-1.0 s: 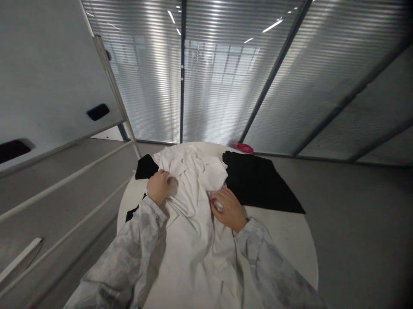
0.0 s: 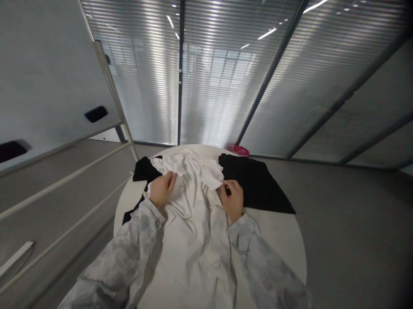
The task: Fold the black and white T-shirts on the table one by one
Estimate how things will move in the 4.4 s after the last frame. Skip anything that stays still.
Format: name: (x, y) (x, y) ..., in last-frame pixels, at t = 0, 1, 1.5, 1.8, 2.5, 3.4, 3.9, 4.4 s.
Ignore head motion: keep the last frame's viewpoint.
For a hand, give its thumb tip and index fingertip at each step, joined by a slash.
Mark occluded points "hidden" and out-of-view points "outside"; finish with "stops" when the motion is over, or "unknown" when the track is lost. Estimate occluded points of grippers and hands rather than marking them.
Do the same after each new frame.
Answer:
white T-shirt: (192, 218) (192, 218) (193, 216) (194, 209) (194, 208) (195, 209) (197, 213) (199, 214)
left hand: (176, 176)/(173, 181) (142, 163)/(135, 160) (162, 158)/(158, 157) (161, 144)/(157, 150) (167, 157)/(164, 153) (171, 163)/(169, 156) (171, 223)/(174, 214) (160, 224)/(160, 220)

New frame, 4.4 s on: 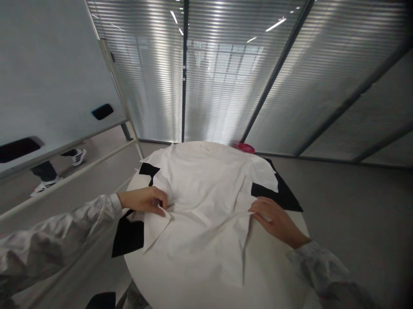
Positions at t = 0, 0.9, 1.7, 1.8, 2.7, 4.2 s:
left hand: (164, 218)/(165, 214) (155, 211)/(157, 211) (163, 179)/(153, 181) (163, 175)/(154, 177) unknown
right hand: (252, 214)/(248, 214) (268, 209)/(266, 209) (257, 189)/(264, 193) (260, 185)/(266, 189) (270, 175)/(274, 174) (276, 174)/(283, 169)

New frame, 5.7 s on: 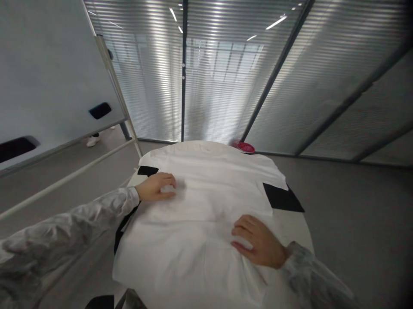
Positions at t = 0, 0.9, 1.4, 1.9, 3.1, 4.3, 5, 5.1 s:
white T-shirt: (205, 210) (207, 217) (205, 216) (205, 216) (200, 215) (202, 217) (206, 221) (206, 221)
left hand: (174, 196)/(175, 190) (172, 222)/(188, 200) unknown
right hand: (233, 245)/(232, 236) (242, 244)/(238, 240) (240, 201)/(235, 188) (238, 196)/(235, 184) (186, 177)/(189, 176) unknown

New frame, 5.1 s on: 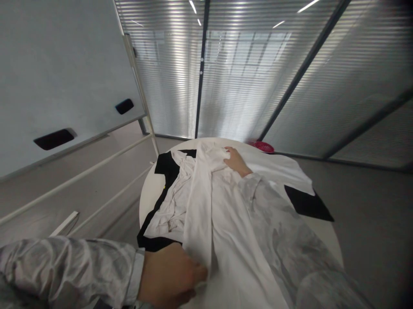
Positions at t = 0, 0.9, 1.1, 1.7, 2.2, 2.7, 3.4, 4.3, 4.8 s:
white T-shirt: (221, 217) (220, 216) (220, 213) (222, 202) (221, 207) (221, 206) (230, 207) stops
left hand: (189, 297)/(196, 283) (202, 164)/(195, 164) (205, 155)/(199, 159) unknown
right hand: (226, 160)/(224, 149) (226, 160)/(228, 151) (228, 159)/(231, 151) (234, 145)/(234, 138) (218, 158)/(218, 152) (225, 161)/(229, 154) unknown

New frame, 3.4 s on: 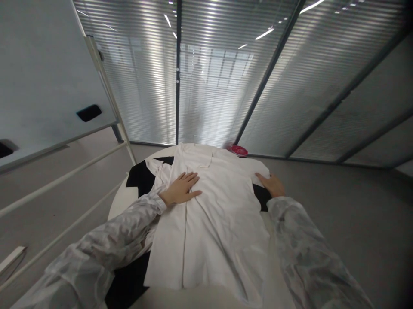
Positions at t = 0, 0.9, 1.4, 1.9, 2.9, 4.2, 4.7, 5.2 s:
white T-shirt: (208, 215) (209, 213) (211, 213) (206, 211) (207, 217) (204, 209) (200, 210) (199, 211)

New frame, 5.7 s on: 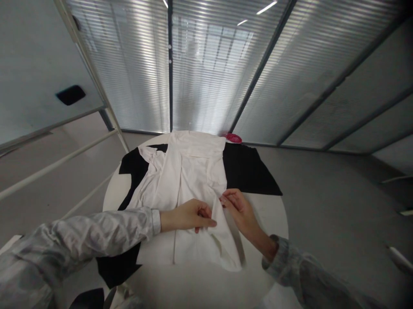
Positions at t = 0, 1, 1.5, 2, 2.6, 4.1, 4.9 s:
left hand: (222, 226)/(209, 221) (179, 145)/(172, 145) (174, 133)/(173, 135) (174, 154)/(172, 142) (199, 260)/(202, 243) (160, 258)/(164, 258) (163, 212)/(162, 218)

